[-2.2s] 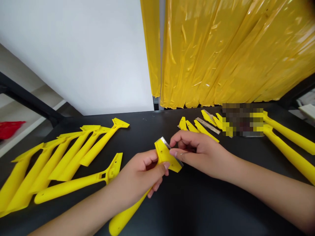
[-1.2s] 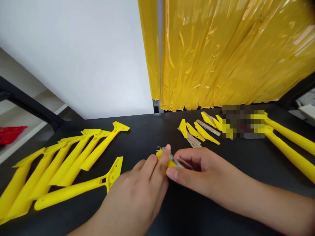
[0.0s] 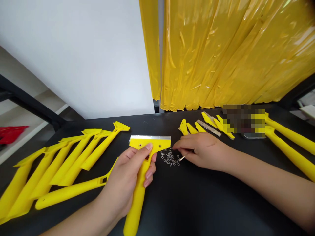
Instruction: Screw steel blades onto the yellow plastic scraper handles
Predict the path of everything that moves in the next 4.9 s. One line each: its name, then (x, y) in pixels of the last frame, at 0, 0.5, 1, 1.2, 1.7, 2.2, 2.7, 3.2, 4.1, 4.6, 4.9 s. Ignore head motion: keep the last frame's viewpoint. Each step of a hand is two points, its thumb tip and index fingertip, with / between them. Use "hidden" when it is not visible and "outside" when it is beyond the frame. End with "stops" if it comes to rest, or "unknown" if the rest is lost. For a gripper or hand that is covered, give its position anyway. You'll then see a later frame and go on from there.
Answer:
yellow scraper with steel blade: (142, 177) (142, 177) (143, 178) (142, 178) (145, 183) (146, 182) (145, 184) (141, 179) stops
small red-handled screwdriver: (186, 155) (192, 158) (187, 156) (187, 156) (193, 137) (191, 141) (192, 142) (188, 127) (187, 137) (188, 136) (189, 135)
left hand: (157, 146)/(153, 157) (156, 144)/(154, 158) (157, 145)/(154, 158) (157, 145)/(154, 159) (156, 148)/(158, 165) (159, 147)/(159, 163) (164, 152)/(157, 170) (156, 145)/(153, 163) stops
right hand: (183, 150)/(174, 152) (188, 155)/(179, 155) (188, 157)/(183, 157) (187, 157)/(183, 159) (174, 147)/(179, 150) (176, 148)/(180, 155) (175, 147)/(179, 155) (189, 132)/(185, 128) (182, 137)/(188, 138) (182, 136)/(188, 137) (185, 137)/(188, 137)

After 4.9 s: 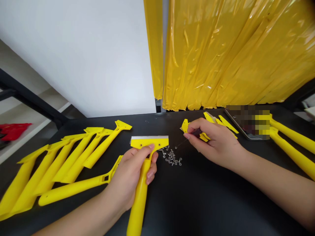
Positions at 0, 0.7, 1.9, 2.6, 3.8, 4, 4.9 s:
yellow scraper with steel blade: (143, 178) (146, 180) (148, 182) (145, 182) (144, 180) stops
small red-handled screwdriver: (191, 134) (207, 142) (198, 156) (190, 153) (189, 151) (189, 148) (187, 149)
small silver screw: (176, 147) (171, 145) (168, 154) (165, 150) (163, 148) stops
left hand: (155, 145)/(154, 162) (160, 148)/(158, 166) (165, 152)/(161, 169) (162, 149)/(158, 171) (160, 147)/(158, 165) stops
right hand: (187, 136)/(190, 136) (198, 142)/(200, 146) (194, 156)/(192, 167) (190, 160)/(204, 168) (189, 153)/(194, 159) (191, 149)/(188, 150) (188, 153)/(196, 156)

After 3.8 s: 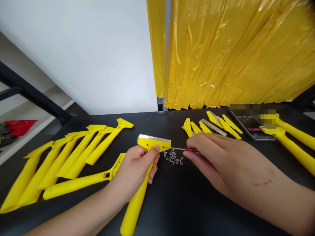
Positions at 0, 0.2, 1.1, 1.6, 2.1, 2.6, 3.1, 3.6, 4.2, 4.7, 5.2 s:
yellow scraper with steel blade: (145, 178) (145, 178) (143, 178) (142, 175) (140, 171) (145, 164) (146, 165) (159, 186) (160, 184) (146, 163) (146, 163)
small red-handled screwdriver: (191, 150) (191, 147) (188, 148) (187, 145) (187, 147) (193, 141) (186, 159) (190, 150) (194, 149) (196, 123) (190, 130)
small silver screw: (164, 147) (164, 146) (162, 146) (161, 144) (158, 139) (162, 136) (167, 140) (190, 175) (190, 176) (169, 141) (169, 140)
left hand: (161, 145)/(158, 164) (161, 145)/(158, 164) (160, 143)/(157, 164) (159, 142)/(156, 161) (158, 140)/(154, 158) (152, 136)/(154, 139) (156, 137)/(158, 144) (176, 160)/(179, 173) (178, 164)/(178, 156) (156, 136)/(156, 145) (154, 135)/(154, 144)
right hand: (191, 152)/(196, 159) (193, 149)/(189, 149) (190, 152)/(198, 155) (189, 151)/(194, 153) (187, 151)/(185, 148) (191, 144)/(184, 144) (188, 158)/(187, 161) (179, 157)/(180, 160) (182, 156)/(178, 162) (193, 124)/(185, 124) (190, 128)/(188, 131)

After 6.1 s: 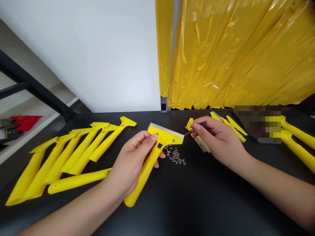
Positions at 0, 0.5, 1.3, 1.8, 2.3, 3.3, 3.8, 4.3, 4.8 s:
yellow scraper with steel blade: (151, 161) (149, 161) (149, 163) (158, 183) (158, 183) (159, 183) (154, 180) (147, 171) (150, 171)
small red-handled screwdriver: (193, 130) (194, 131) (199, 132) (205, 135) (201, 138) (203, 139) (199, 148) (191, 143) (195, 153)
small silver screw: (174, 140) (171, 138) (169, 141) (187, 163) (189, 164) (189, 163) (184, 157) hidden hidden
small silver screw: hidden hidden (180, 140) (173, 147) (172, 151) (172, 151) (170, 147) (159, 135) (162, 138)
left hand: (159, 134)/(159, 143) (158, 133)/(156, 140) (159, 136)/(156, 143) (171, 151)/(175, 155) (172, 153)/(177, 157) (171, 152)/(176, 156) (171, 146)/(170, 153) (161, 139)/(159, 145) (163, 141)/(160, 150)
right hand: (194, 126)/(192, 129) (196, 127)/(194, 131) (200, 128)/(198, 132) (213, 127)/(208, 128) (208, 132)/(204, 133) (208, 134)/(203, 136) (204, 152)/(201, 154) (198, 148)/(197, 147) (198, 159)/(195, 154)

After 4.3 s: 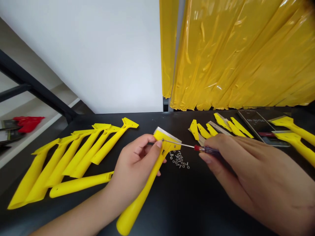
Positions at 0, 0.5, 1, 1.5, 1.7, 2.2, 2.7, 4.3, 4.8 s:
yellow scraper with steel blade: (152, 177) (157, 176) (157, 176) (157, 177) (158, 177) (159, 174) (160, 174) hidden hidden
small red-handled screwdriver: (198, 149) (202, 159) (199, 150) (199, 152) (200, 153) (198, 151) (196, 154) hidden hidden
yellow plastic scraper handle: (92, 180) (92, 180) (92, 180) (92, 180) (92, 180) (92, 180) (92, 180) (92, 180) (111, 177)
left hand: (166, 143)/(163, 149) (167, 146)/(164, 154) (167, 145)/(164, 151) (168, 146)/(164, 152) (167, 147)/(165, 153) (167, 145)/(164, 150) (166, 145)/(166, 149) (166, 185)/(168, 156) unknown
right hand: (206, 155)/(204, 153) (206, 165)/(202, 160) (204, 156)/(202, 149) (203, 158)/(202, 155) (203, 158)/(203, 154) (201, 159)/(199, 154) (201, 159)/(197, 159) unknown

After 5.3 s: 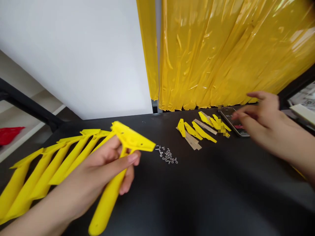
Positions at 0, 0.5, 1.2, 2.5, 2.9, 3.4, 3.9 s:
small red-handled screwdriver: (241, 126) (187, 131) (194, 137) (199, 132) (192, 146) (187, 156) (186, 165)
yellow plastic scraper handle: (117, 177) (150, 175) (149, 178) (150, 181) (148, 186) (149, 191) (149, 199)
steel scraper blade: hidden hidden (193, 142) (189, 138) (179, 150) (176, 160) (172, 168)
yellow plastic clamp plate: (181, 128) (180, 126) (181, 137) (177, 138) stops
left hand: (145, 151)/(144, 158) (162, 145)/(164, 153) (163, 150)/(164, 157) (165, 151)/(165, 159) (170, 157)/(170, 167) (173, 165)/(173, 176) (172, 160)/(167, 180)
right hand: (230, 113)/(232, 100) (190, 130)/(181, 126) (192, 135)/(184, 137) (185, 135)/(195, 141) (175, 156)/(188, 158) (173, 170)/(188, 167) (172, 169)/(182, 177)

